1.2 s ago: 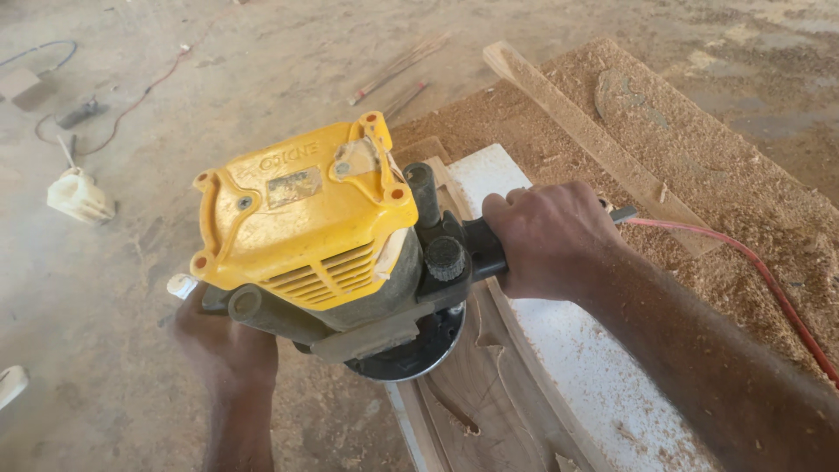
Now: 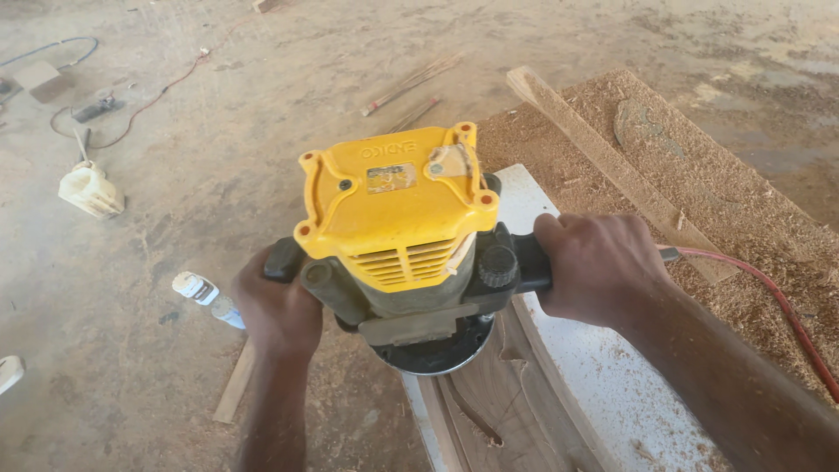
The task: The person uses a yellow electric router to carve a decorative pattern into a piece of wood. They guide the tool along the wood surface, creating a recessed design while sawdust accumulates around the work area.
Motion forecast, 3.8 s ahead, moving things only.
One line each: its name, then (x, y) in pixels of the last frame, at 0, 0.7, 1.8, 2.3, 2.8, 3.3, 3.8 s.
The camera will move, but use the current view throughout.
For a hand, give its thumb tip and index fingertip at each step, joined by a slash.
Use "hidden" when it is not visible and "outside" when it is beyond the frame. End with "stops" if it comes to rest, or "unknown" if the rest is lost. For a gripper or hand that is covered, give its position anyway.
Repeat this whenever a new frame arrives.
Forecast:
yellow electric router: (406, 249) (438, 240) (463, 233) (465, 233) (471, 233) stops
left hand: (316, 249)/(306, 248) (333, 235)/(331, 237) (355, 224)/(349, 222) (352, 227)/(347, 238) (352, 230)/(343, 240) (352, 233)/(347, 245) (350, 235)/(344, 250)
right hand: (560, 285)/(556, 256) (574, 284)/(580, 266) (580, 285)/(596, 270) (583, 280)/(597, 265) (583, 276)/(598, 260) (584, 271)/(603, 259) (583, 269)/(600, 254)

